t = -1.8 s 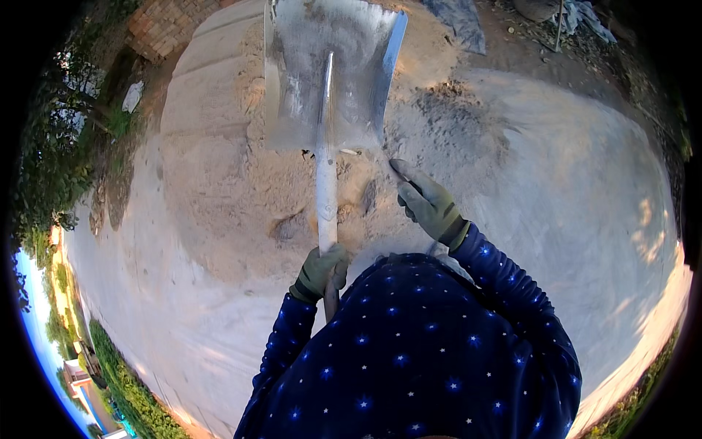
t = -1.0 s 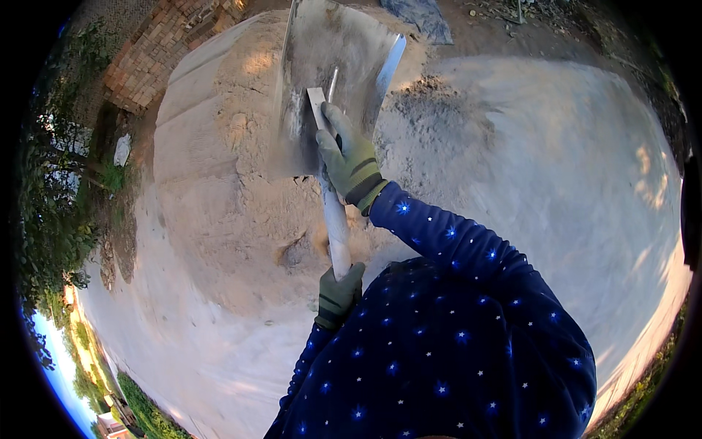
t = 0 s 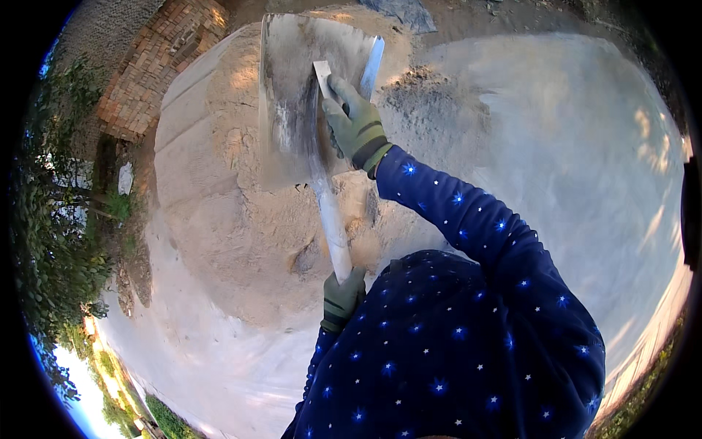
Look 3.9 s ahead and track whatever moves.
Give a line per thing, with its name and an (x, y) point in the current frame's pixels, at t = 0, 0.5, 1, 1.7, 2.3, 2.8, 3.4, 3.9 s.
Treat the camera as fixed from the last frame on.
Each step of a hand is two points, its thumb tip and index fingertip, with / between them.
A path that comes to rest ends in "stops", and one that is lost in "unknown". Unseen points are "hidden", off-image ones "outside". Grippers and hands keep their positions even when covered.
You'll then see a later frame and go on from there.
metal shovel with wooden handle: (314, 159) (314, 154) (313, 153) (321, 161) (341, 158) (381, 128) (413, 136) (419, 138)
small trowel with wooden handle: (329, 90) (333, 97) (354, 68) (304, 125) (339, 73) (343, 27) (388, 51) (407, 46)
left hand: (361, 267)/(360, 281) (360, 266)/(358, 278) (360, 264)/(357, 276) (358, 266)/(358, 277) (368, 270)/(367, 281) (378, 257)/(374, 253) (387, 260)/(382, 254) (396, 253)/(389, 244)
right hand: (329, 101)/(335, 77) (334, 103)/(339, 77) (350, 83)/(355, 64) (309, 138)/(307, 111) (350, 87)/(339, 68) (339, 30)/(349, 13) (379, 54)/(391, 43) (385, 86)/(396, 69)

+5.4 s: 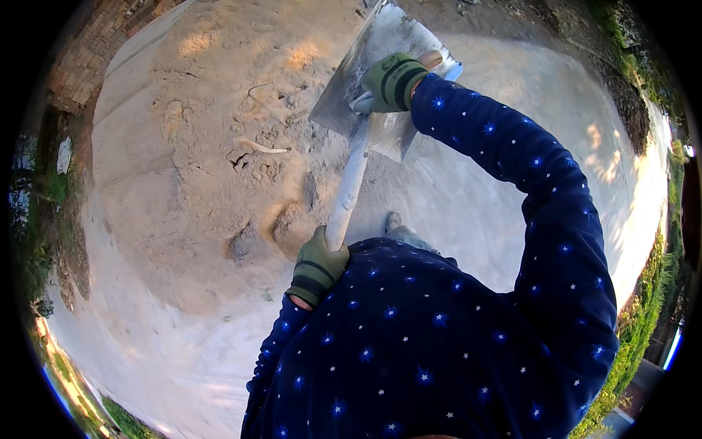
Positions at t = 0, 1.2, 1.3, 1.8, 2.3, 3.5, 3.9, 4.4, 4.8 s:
metal shovel with wooden handle: (363, 130) (352, 140) (355, 137) (343, 131) (306, 145) (464, 51) (483, 34) (504, 9) outside
small trowel with wooden handle: (386, 88) (366, 102) (387, 80) (369, 114) (397, 163) (502, 73) (521, 86) (542, 76) (550, 47)
left hand: (343, 242)/(330, 230) (340, 248)/(327, 239) (340, 247)/(327, 238) (328, 241)/(312, 230) (311, 243)/(301, 243) (484, 146)/(481, 150) (497, 100)/(496, 103) (512, 48)/(509, 48) (540, 13)/(540, 18)
right hand: (364, 106)/(382, 87) (344, 121)/(369, 101) (359, 100)/(382, 86) (344, 132)/(363, 118) (399, 164)/(401, 166) (505, 78)/(500, 82) (521, 79)/(513, 82) (540, 66)/(532, 64) (549, 38)/(542, 38)

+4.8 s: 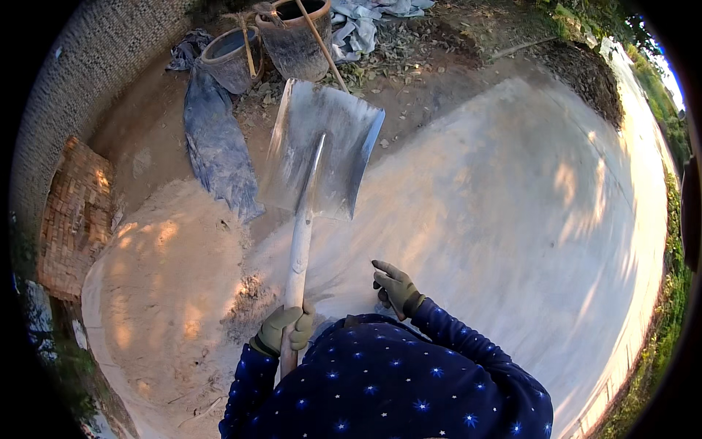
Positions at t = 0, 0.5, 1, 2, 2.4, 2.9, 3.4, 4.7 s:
metal shovel with wooden handle: (307, 198) (357, 100) (362, 43) (338, 7) (327, 10) stops
small trowel with wooden handle: (384, 294) (427, 174) (414, 83) (352, 8) (336, 12) (335, 14) (330, 12) (330, 10)
left hand: (298, 308)/(308, 309) (347, 159)/(358, 157) (361, 71)/(368, 72) (349, 20)/(353, 19) (341, 18)/(344, 19) (349, 16)/(349, 19) stops
right hand: (377, 275)/(374, 265) (423, 170)/(422, 169) (410, 81)/(410, 84) (356, 8)/(352, 9) (337, 11)/(334, 13) (336, 12)/(334, 15) (332, 11)/(330, 13) (332, 9)/(330, 10)

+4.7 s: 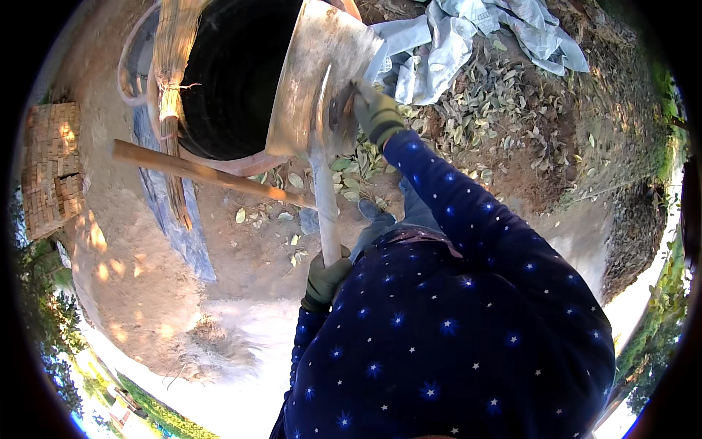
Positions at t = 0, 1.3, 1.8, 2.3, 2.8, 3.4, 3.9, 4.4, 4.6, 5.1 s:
small trowel with wooden handle: (349, 101) (365, 53) (340, 137) (352, 92) (350, 86) (339, 98) (354, 83) (330, 110) (339, 109) (392, 79)
right hand: (355, 104)/(352, 93) (357, 82)/(353, 73) (353, 122)/(348, 107) (350, 101)/(347, 87) (355, 88)/(352, 78) (351, 100)/(349, 85) (354, 92)/(348, 83) (344, 98)/(340, 86) (351, 97)/(346, 82) (383, 77)/(384, 65)

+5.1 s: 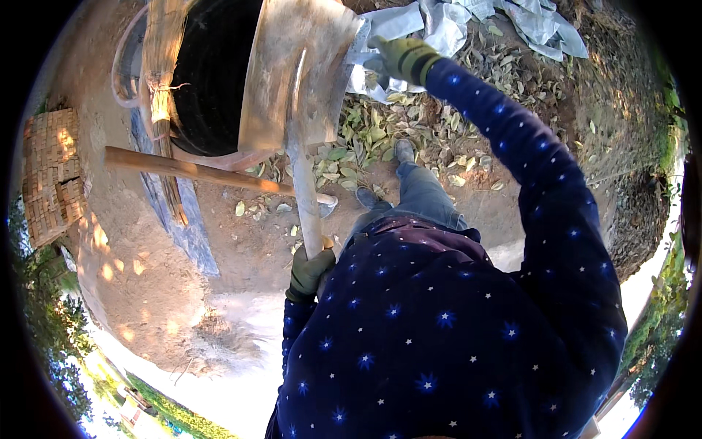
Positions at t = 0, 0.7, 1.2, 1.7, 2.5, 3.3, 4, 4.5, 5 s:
small trowel with wooden handle: (378, 66) (334, 54) (343, 25) (333, 71) (351, 40) (351, 57) (355, 90) (346, 134) (321, 133)
left hand: (330, 251)/(330, 245) (339, 247)/(336, 242) (340, 246)/(339, 243) (343, 244)/(342, 242) (345, 241)/(345, 241) (346, 237)/(347, 239) (347, 233)/(344, 236) (340, 237)/(339, 238) (337, 238)/(337, 237)
right hand: (368, 64)/(370, 52) (328, 79)/(341, 61) (334, 54)/(352, 38) (325, 86)/(332, 67) (331, 72)/(334, 57) (332, 78)/(338, 63) (331, 94)/(351, 89) (334, 126)/(337, 123) (337, 144)/(328, 129)

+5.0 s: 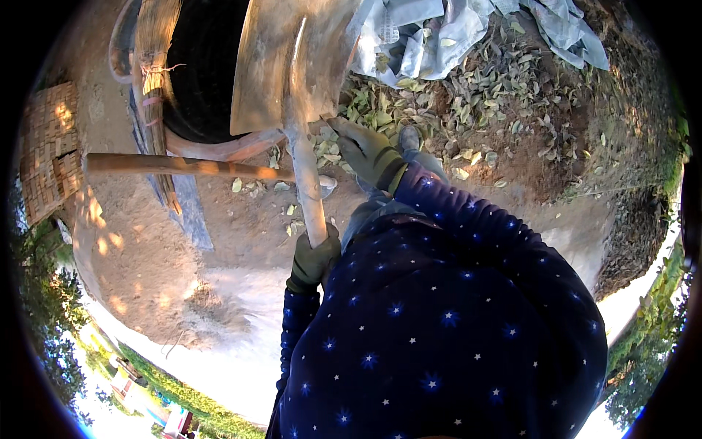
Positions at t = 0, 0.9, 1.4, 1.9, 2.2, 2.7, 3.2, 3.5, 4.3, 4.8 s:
metal shovel with wooden handle: (295, 112) (285, 108) (293, 107) (282, 106) (286, 106) (286, 106) (285, 106) stops
small trowel with wooden handle: (326, 128) (317, 120) (317, 99) (313, 118) (320, 106) (327, 116) (318, 116) (317, 115) (307, 120) (302, 117)
right hand: (343, 142)/(334, 125) (328, 127)/(320, 114) (324, 113)/(313, 104) (325, 123)/(313, 109) (325, 109)/(315, 97) (332, 123)/(322, 109) (328, 122)/(320, 110) (328, 119)/(320, 105) (313, 119)/(301, 107) (307, 116)/(298, 103)

